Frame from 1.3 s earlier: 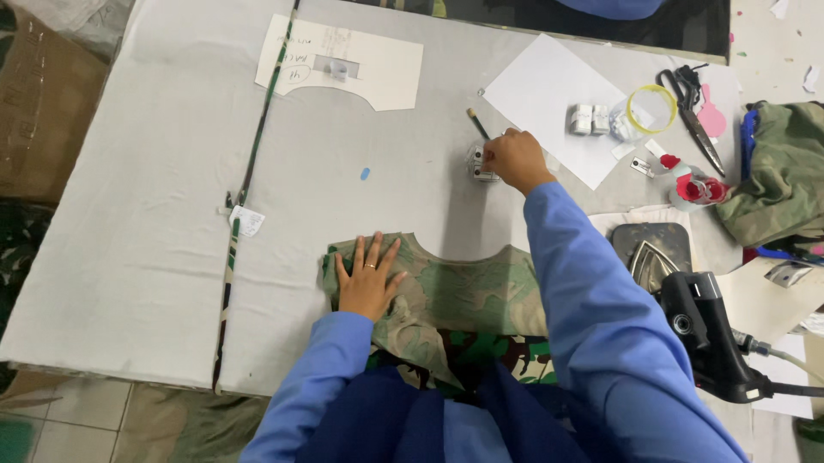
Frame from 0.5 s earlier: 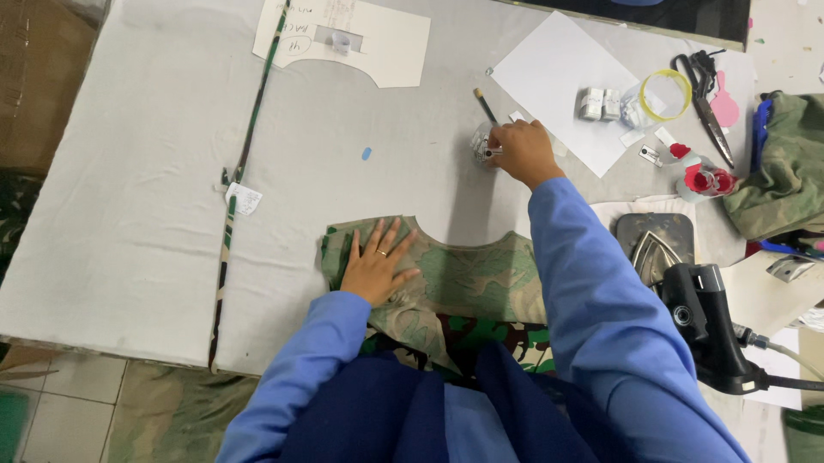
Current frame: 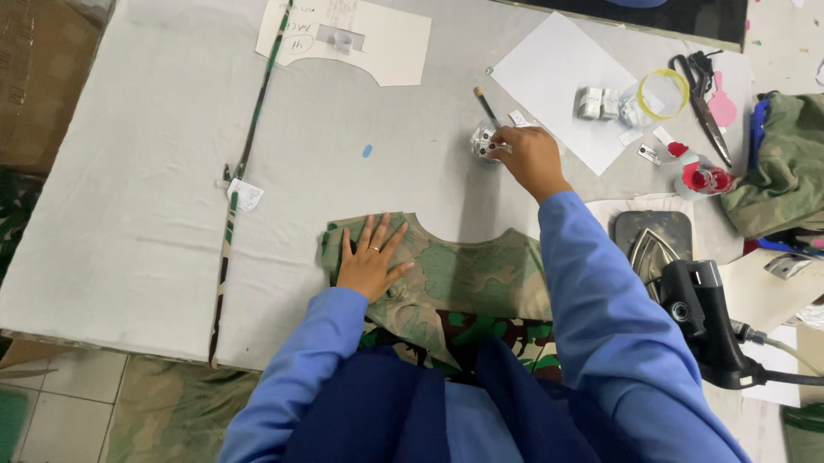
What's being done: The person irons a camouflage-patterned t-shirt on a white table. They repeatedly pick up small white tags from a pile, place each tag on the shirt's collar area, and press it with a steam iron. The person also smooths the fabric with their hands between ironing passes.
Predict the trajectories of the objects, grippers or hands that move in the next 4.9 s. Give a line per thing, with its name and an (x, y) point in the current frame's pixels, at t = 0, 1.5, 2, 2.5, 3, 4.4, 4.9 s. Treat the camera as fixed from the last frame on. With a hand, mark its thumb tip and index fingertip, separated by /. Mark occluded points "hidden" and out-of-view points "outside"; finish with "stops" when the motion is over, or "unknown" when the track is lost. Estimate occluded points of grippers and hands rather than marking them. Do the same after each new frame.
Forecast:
black steam iron: (686, 309) (686, 309) (628, 283) (515, 276) (678, 296) stops
small white tag: (498, 147) (456, 270) (451, 272) (451, 272) (451, 272) hidden hidden
left hand: (411, 263)/(406, 226) (438, 271)/(398, 222) (362, 264)/(357, 250) (436, 325)/(440, 309) (435, 305)/(429, 300) (375, 242)/(362, 236) (412, 269)/(402, 233)
right hand: (492, 155)/(497, 143) (471, 275)/(496, 263) (582, 261)/(600, 247) (482, 266)/(493, 246) (611, 256)/(664, 236) (525, 245)/(532, 244) (494, 154)/(495, 144)

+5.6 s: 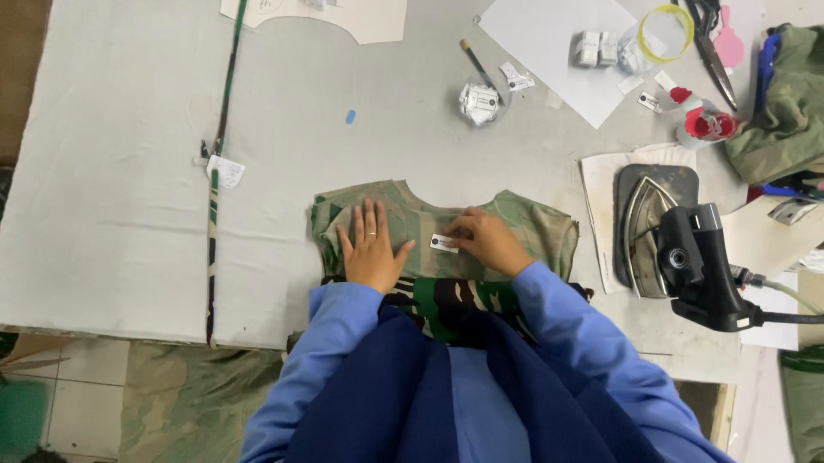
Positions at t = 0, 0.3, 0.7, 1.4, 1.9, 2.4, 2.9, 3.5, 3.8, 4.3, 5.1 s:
black steam iron: (678, 253) (678, 253) (678, 253) (647, 246) (477, 243) (672, 258) (677, 262) stops
camouflage shirt panel: hidden hidden hidden hidden hidden hidden (447, 298) (450, 243) stops
left hand: (411, 241)/(380, 205) (426, 243)/(379, 200) (427, 245)/(378, 196) (369, 214)/(348, 184) (310, 216)/(307, 188) (381, 259)/(383, 242) (447, 319)/(437, 299) (367, 213)/(365, 205) (385, 208)/(371, 205) (437, 252)/(439, 222) (448, 257)/(440, 246)
right hand: (448, 245)/(449, 234) (454, 248)/(481, 236) (455, 247)/(480, 235) (621, 217)/(642, 202) (435, 253)/(444, 220) (677, 214)/(720, 213) (457, 305)/(463, 303) (536, 225)/(537, 217) (525, 212)/(532, 209) (491, 116)/(493, 107) (462, 247)/(466, 238)

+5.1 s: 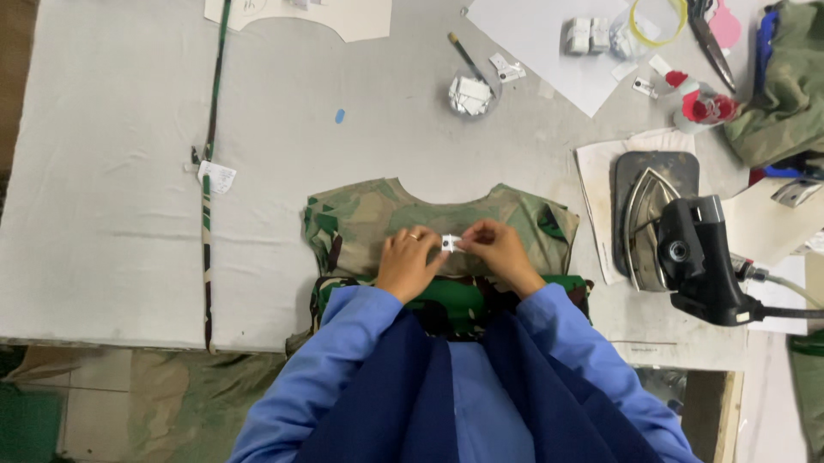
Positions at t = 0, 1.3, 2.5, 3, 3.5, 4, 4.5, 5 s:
camouflage shirt panel: hidden hidden hidden (445, 304) (452, 312) (452, 303) (453, 307) (456, 317)
left hand: (444, 255)/(435, 244) (370, 214)/(339, 182) (323, 227)/(324, 210) (443, 312)/(438, 295) (427, 321)/(425, 311) (451, 319)/(449, 312) (418, 311)/(422, 312) (393, 309)/(394, 302)
right hand: (457, 244)/(462, 235) (673, 207)/(698, 189) (683, 196)/(709, 200) (447, 304)/(453, 302) (494, 321)/(497, 314) (477, 314)/(475, 310) (500, 310)/(491, 302) (524, 317)/(525, 309)

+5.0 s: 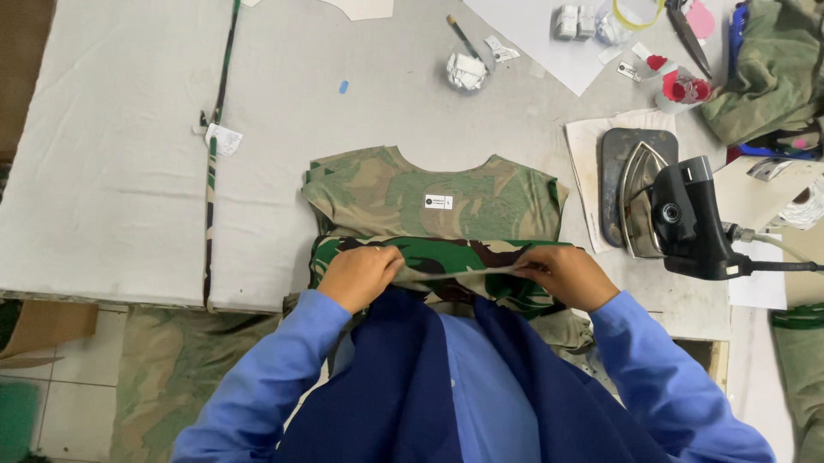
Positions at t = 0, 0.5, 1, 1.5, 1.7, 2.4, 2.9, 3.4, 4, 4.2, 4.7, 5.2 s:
black steam iron: (673, 212) (673, 212) (673, 212) (673, 212) (673, 212) (673, 212) (673, 212) (671, 193) (653, 162) stops
small white tag: hidden hidden hidden hidden hidden (471, 66) (460, 76) (418, 165) (420, 168) (444, 178) (451, 180) (439, 172)
camouflage shirt panel: (453, 265) (469, 262) (449, 248) (444, 210) (441, 208) stops
left hand: (393, 259)/(394, 256) (461, 271)/(457, 246) (363, 242)/(363, 238) (379, 174)/(366, 175) (366, 175)/(351, 174) (399, 196)/(387, 161) (413, 167)/(404, 148) (419, 161)/(420, 170) (415, 171)/(420, 171) (438, 179)/(438, 183) (447, 183)/(442, 180) (433, 177)/(434, 175)
right hand: (518, 272)/(520, 265) (513, 262)/(512, 252) (538, 259)/(544, 242) (517, 184)/(523, 179) (519, 179)/(520, 175) (475, 68)/(478, 65) (463, 82)/(464, 67) (654, 152)/(686, 139) (617, 115)/(656, 79) (462, 183)/(467, 156) (449, 185)/(446, 169) (452, 166)/(448, 158)

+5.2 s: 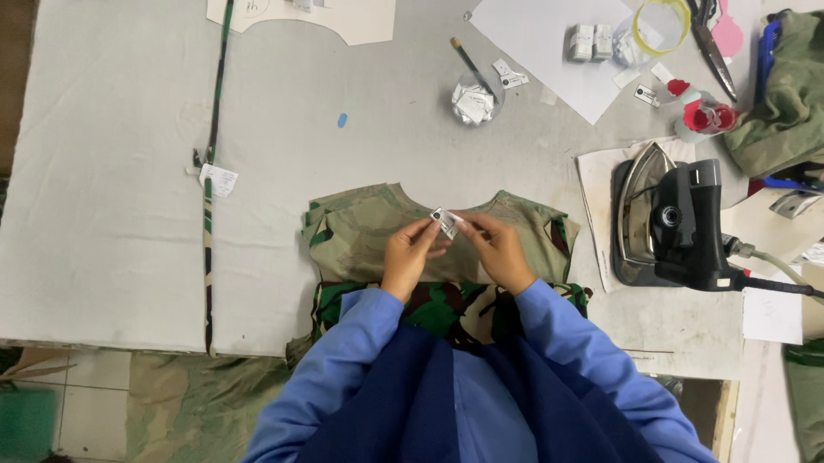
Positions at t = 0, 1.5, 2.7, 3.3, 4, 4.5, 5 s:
black steam iron: (671, 217) (671, 217) (612, 226) (570, 243) (687, 253) stops
small white tag: (444, 221) (444, 247) (441, 249) (441, 249) (441, 249) (441, 249) hidden
camouflage shirt panel: hidden hidden hidden hidden (446, 301) (455, 296) (446, 249)
left hand: (437, 224)/(438, 218) (428, 253)/(378, 204) (349, 219)/(334, 192) (345, 251)/(339, 230) (443, 320)/(442, 299) (394, 299)/(392, 292) (390, 229)/(373, 223)
right hand: (458, 219)/(453, 208) (457, 253)/(484, 240) (583, 201)/(610, 188) (544, 225)/(573, 205) (454, 324)/(461, 310) (534, 307)/(524, 293) (522, 218)/(531, 212)

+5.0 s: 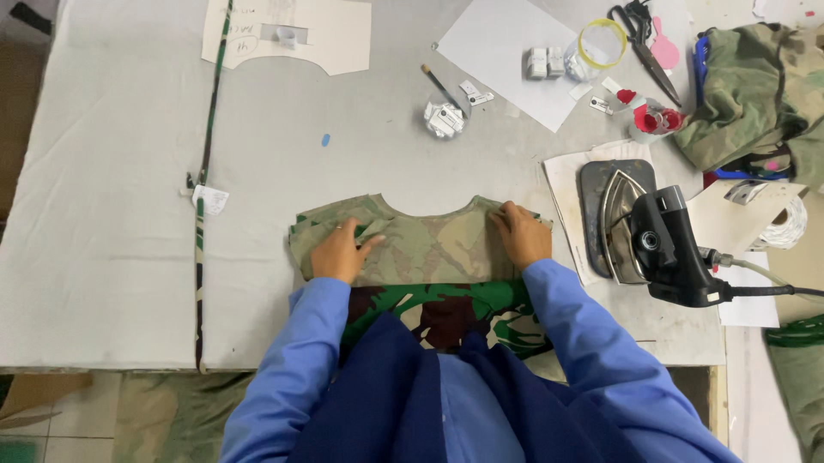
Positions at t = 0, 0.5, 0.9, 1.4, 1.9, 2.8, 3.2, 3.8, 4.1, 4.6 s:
black steam iron: (651, 239) (651, 239) (651, 239) (651, 239) (651, 239) (651, 239) (651, 239) (644, 223) (475, 230) (584, 218)
small white tag: hidden hidden (446, 116) (436, 246) (427, 241) stops
left hand: (372, 230)/(356, 228) (368, 219)/(367, 188) (380, 234)/(356, 201) (397, 247)/(365, 214) (364, 218)/(358, 215) (411, 244)/(358, 202) (410, 243)/(359, 201) (339, 219)/(318, 201) (326, 213)/(321, 212) (325, 215)/(321, 213)
right hand: (497, 217)/(505, 211) (475, 174)/(482, 164) (445, 116)/(445, 109) (443, 251)/(458, 242) (436, 246)/(456, 232) (437, 243)/(463, 234) (437, 243)/(463, 234) (641, 191)/(666, 193) (440, 249)/(450, 214) (558, 194)/(590, 181)

